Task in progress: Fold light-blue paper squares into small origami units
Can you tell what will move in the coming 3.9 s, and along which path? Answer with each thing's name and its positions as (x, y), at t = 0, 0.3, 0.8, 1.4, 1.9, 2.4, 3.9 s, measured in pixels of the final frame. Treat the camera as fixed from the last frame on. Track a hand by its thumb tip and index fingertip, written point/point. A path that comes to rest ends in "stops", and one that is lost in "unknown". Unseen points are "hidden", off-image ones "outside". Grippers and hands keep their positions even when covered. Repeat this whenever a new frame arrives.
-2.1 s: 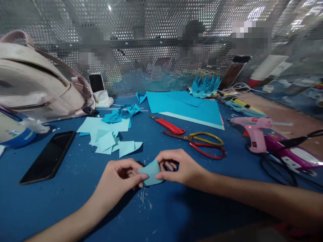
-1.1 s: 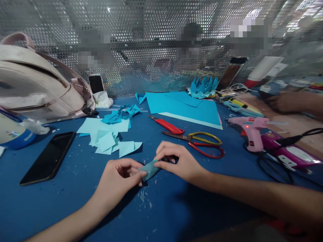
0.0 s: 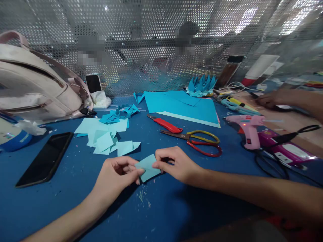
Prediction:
light-blue paper square: (148, 168) (149, 171) (148, 175) (145, 167) (141, 162) (143, 163) (151, 179)
left hand: (145, 168)/(141, 169) (143, 169)/(143, 171) (136, 171)/(145, 179) (159, 187)/(156, 186) (153, 169)/(150, 185) (154, 173)/(150, 187) (142, 167)/(148, 168)
right hand: (149, 163)/(164, 168) (154, 168)/(165, 173) (152, 174)/(154, 165) (151, 169)/(155, 160) (152, 155)/(160, 158) (150, 167)/(160, 174) (152, 163)/(154, 166)

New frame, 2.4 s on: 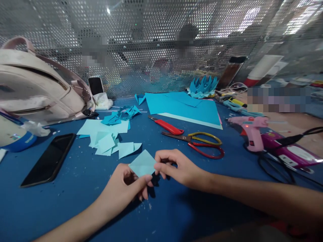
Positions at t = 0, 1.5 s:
light-blue paper square: (143, 165) (152, 181)
left hand: (155, 175)/(150, 188) (142, 169)/(149, 169)
right hand: (150, 169)/(160, 175) (153, 165)/(155, 168)

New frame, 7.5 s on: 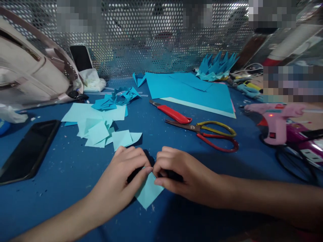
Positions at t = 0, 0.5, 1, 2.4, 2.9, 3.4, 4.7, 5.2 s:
light-blue paper square: (149, 190) (146, 176) (148, 176) (156, 184) (157, 177) (156, 181) (157, 186) (147, 176)
left hand: (150, 164)/(148, 179) (144, 157)/(140, 173) (143, 161)/(137, 178) unknown
right hand: (154, 178)/(159, 181) (155, 170)/(162, 176) (159, 169)/(161, 171) (160, 178)/(158, 173) (164, 167)/(166, 174) (154, 168)/(159, 168) (149, 168)/(151, 171) (135, 161)/(138, 162)

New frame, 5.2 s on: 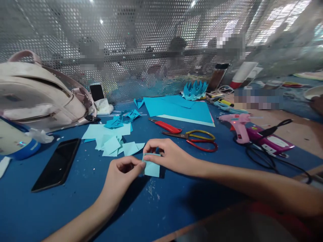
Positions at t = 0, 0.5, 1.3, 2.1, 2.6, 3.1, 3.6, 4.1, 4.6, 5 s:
light-blue paper square: (152, 166) (154, 163) (147, 169) (143, 166) (145, 165) (145, 159) (146, 166) (145, 164) (152, 175) (150, 167)
left hand: (145, 161)/(144, 170) (148, 165)/(146, 174) (142, 160)/(141, 170) (140, 160)/(142, 164) (140, 159)/(141, 166) (136, 156)/(136, 155) (144, 163)/(144, 170) (137, 158)/(138, 164) (141, 162)/(148, 164) (146, 166)/(145, 160)
right hand: (144, 156)/(146, 157) (147, 153)/(152, 154) (146, 160)/(151, 164) (146, 159)/(149, 160) (148, 157)/(152, 160) (151, 149)/(154, 152) (146, 161)/(148, 163) (150, 150)/(148, 152) (149, 171)/(144, 161) (150, 164)/(150, 156)

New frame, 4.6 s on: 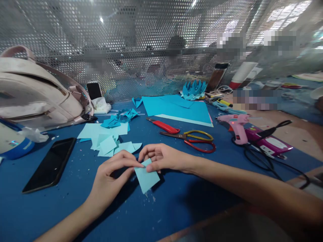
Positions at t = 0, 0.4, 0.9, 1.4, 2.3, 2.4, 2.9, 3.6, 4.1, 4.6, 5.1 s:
light-blue paper square: (147, 176) (146, 168) (147, 168) (146, 165) (147, 170) (147, 170) (148, 169) (148, 169) (148, 170) (148, 170) (149, 172)
left hand: (136, 163)/(143, 165) (141, 167)/(140, 161) (141, 167)/(139, 162) (139, 163)/(136, 164) (141, 167)/(137, 166) (141, 167)/(137, 165) (141, 168)/(135, 166) (142, 168)/(139, 170) stops
right hand: (144, 173)/(140, 161) (145, 165)/(146, 157) (144, 164)/(144, 158) (146, 151)/(145, 154) (142, 167)/(141, 163) (141, 169)/(141, 164) (142, 165)/(142, 162) (143, 166)/(139, 163) (144, 166)/(141, 162) (143, 164)/(143, 166) (142, 167)/(144, 170)

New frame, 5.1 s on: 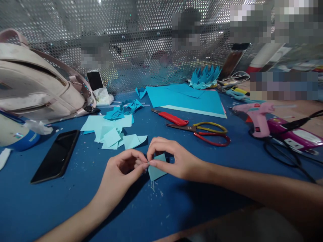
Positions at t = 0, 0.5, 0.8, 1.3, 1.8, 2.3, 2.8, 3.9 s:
light-blue paper square: (157, 168) (157, 167) (157, 168) (157, 167) (156, 168) (157, 167) (157, 161) (146, 161)
left hand: (150, 163)/(147, 165) (149, 163)/(147, 167) (149, 162)/(147, 166) (148, 161)/(147, 165) (149, 162)/(147, 163) (150, 163)/(147, 163) (150, 166)/(146, 167) (140, 152)/(142, 159)
right hand: (149, 163)/(151, 165) (149, 164)/(150, 165) (150, 163)/(151, 166) (150, 163)/(150, 165) (149, 161)/(151, 164) (150, 159)/(151, 163) (151, 150)/(153, 153) (212, 138)/(208, 134)

